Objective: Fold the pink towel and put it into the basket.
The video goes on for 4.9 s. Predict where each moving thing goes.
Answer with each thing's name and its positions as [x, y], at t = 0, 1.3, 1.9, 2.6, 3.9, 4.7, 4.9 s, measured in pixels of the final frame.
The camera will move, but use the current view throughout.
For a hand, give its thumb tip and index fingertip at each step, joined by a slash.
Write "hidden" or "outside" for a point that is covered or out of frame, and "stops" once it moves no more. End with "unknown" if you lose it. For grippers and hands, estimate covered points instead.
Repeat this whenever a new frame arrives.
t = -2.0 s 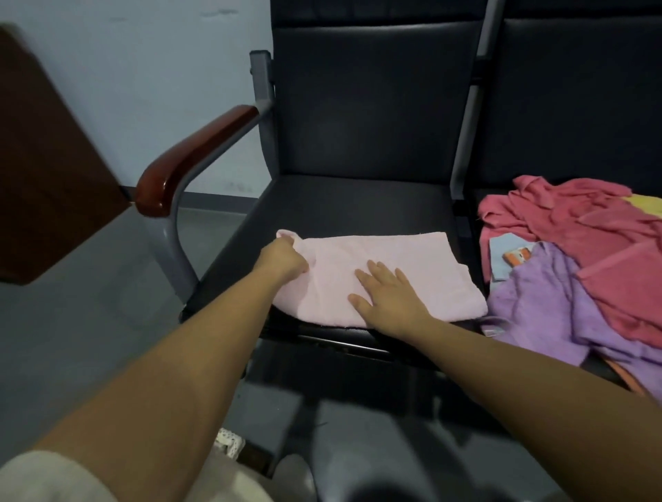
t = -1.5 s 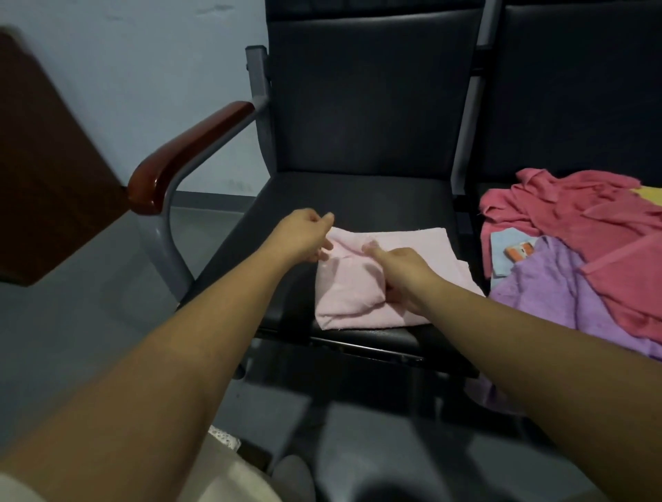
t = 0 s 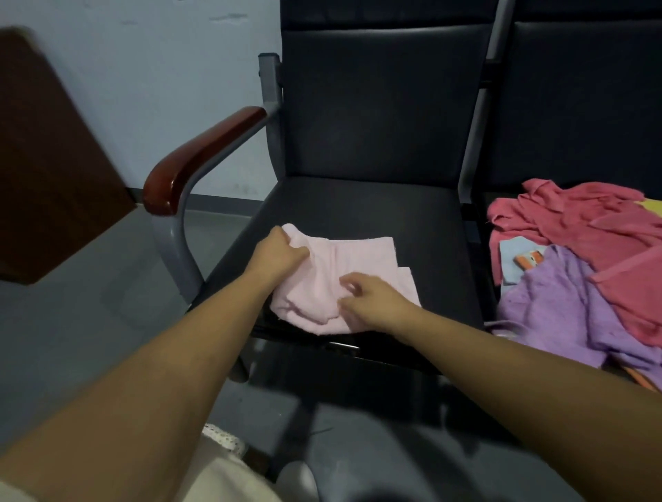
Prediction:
light pink towel: [341, 282] [282, 249] outside outside outside hidden hidden
coral pink towel: [610, 243] [610, 243] [610, 243] [610, 243] [610, 243] [610, 243] outside
left hand: [302, 248]/[293, 244] [284, 216]/[280, 207] outside outside [55, 308]/[49, 292] [554, 322]/[523, 305] [551, 329]/[528, 296]
right hand: [340, 298]/[339, 280] [322, 225]/[315, 234] outside outside [133, 263]/[172, 242] [566, 312]/[571, 292] [594, 290]/[624, 265]

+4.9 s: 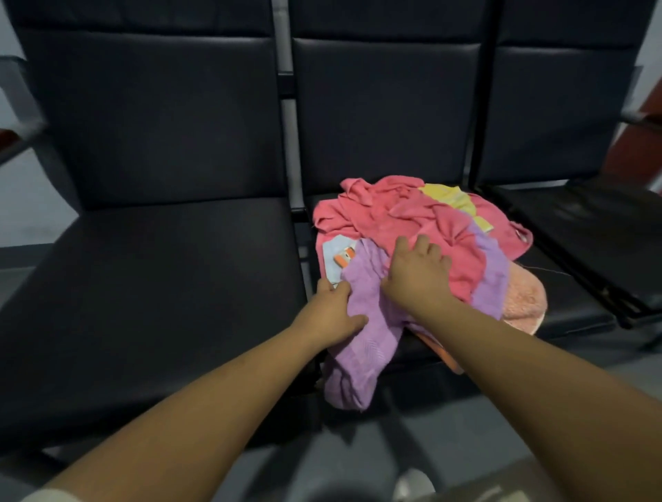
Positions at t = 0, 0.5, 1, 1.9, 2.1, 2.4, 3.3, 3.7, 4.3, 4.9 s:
coral pink towel: [422, 230] [420, 237] [389, 261] [374, 308] [365, 311] [362, 313] [216, 383] [205, 378] [193, 412] [151, 390]
left hand: [365, 317]/[347, 291] [356, 249]/[368, 277] [363, 294]/[381, 273] [364, 266]/[359, 293] [345, 246]/[354, 279] [339, 234]/[351, 231] [187, 266]/[206, 265] [174, 262]/[179, 250] [187, 262]/[185, 281] [39, 261]/[41, 264]
right hand: [390, 274]/[405, 247] [356, 270]/[355, 282] [373, 253]/[362, 263] [371, 251]/[361, 255] [363, 266]/[349, 260] [372, 229]/[349, 240] [248, 272]/[245, 263] [254, 252]/[243, 249] [220, 283]/[240, 293] [309, 306]/[285, 294]

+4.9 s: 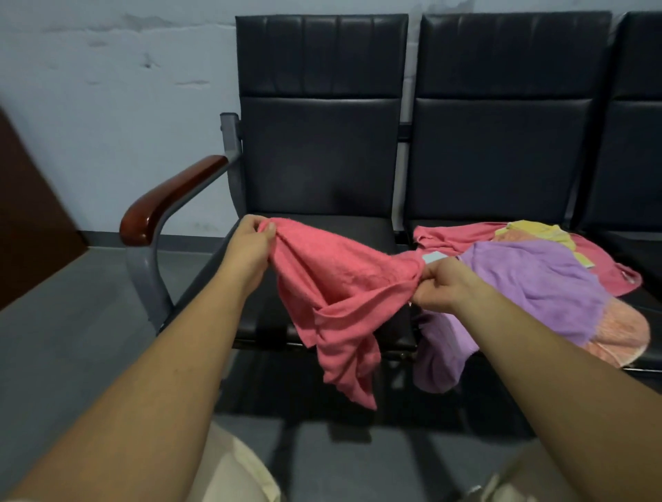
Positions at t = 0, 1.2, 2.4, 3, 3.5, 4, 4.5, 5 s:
coral pink towel: [341, 295] [358, 262] [325, 217] [314, 209] [312, 265] [321, 294] stops
left hand: [270, 226]/[274, 227] [249, 116]/[238, 120] [233, 108]/[231, 101] [218, 203]/[223, 194] [217, 253]/[220, 261] [225, 258]/[229, 268] [243, 237]/[244, 241] [265, 284]/[231, 286]
right hand: [420, 285]/[406, 271] [479, 119]/[471, 120] [403, 113]/[399, 109] [397, 192]/[395, 186] [396, 247]/[392, 245] [404, 256]/[398, 258] [394, 245]/[394, 247] [306, 298]/[312, 278]

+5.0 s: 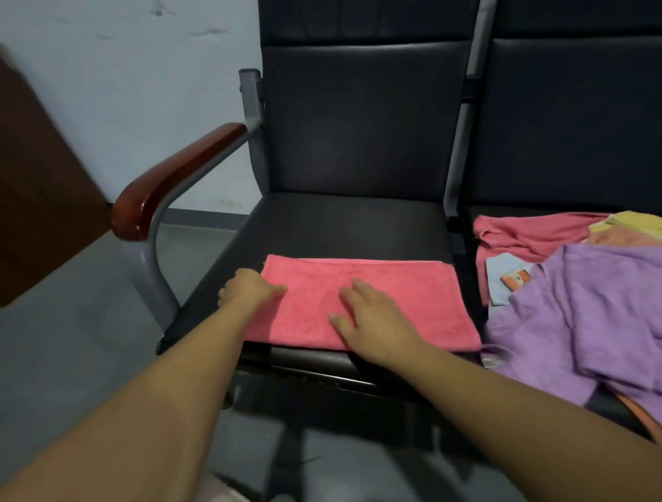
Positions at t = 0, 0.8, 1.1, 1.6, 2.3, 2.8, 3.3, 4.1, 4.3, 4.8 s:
coral pink towel: [357, 302] [350, 323] [360, 319] [366, 317] [334, 325] [346, 327] [291, 311] outside outside outside
left hand: [285, 287]/[246, 286] [320, 242]/[313, 257] [304, 285]/[295, 291] [323, 295]/[319, 298] [325, 253]/[319, 263] [325, 296]/[311, 303] [295, 264]/[294, 266] outside outside outside
right hand: [334, 315]/[342, 286] [341, 258]/[324, 290] [347, 302]/[354, 295] [350, 327]/[351, 297] [371, 256]/[348, 284] [366, 298]/[373, 301] [330, 268]/[320, 278] outside outside outside

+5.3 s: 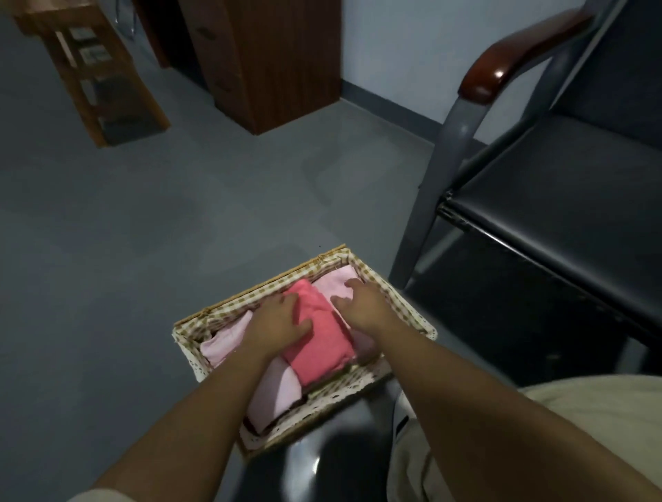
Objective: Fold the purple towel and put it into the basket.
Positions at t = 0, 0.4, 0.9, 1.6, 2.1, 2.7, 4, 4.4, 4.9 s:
left hand: [312, 318]/[296, 306] [412, 150]/[400, 133] outside outside outside outside outside [627, 253]/[606, 221] [649, 273]/[622, 267]
right hand: [332, 296]/[345, 285] [507, 129]/[530, 115] outside outside unknown

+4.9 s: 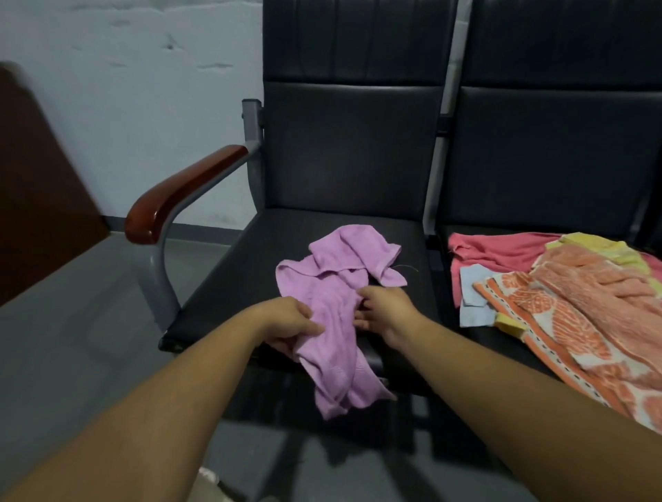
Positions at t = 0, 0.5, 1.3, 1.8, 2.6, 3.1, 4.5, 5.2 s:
purple towel: [334, 308] [328, 317] [344, 322] [349, 333] [347, 334] [364, 369] [408, 251] [411, 243]
left hand: [321, 328]/[314, 327] [307, 287]/[280, 283] [350, 265]/[355, 308] [361, 279]/[354, 258] [322, 245]/[336, 255] [334, 204]/[351, 220] [328, 102]/[340, 99] [290, 110]/[291, 79]
right hand: [357, 296]/[356, 297] [360, 288]/[359, 290] [390, 272]/[370, 275] [369, 277]/[353, 264] [376, 264]/[365, 261] [349, 229]/[361, 235] [498, 107]/[492, 104] [525, 94]/[500, 96]

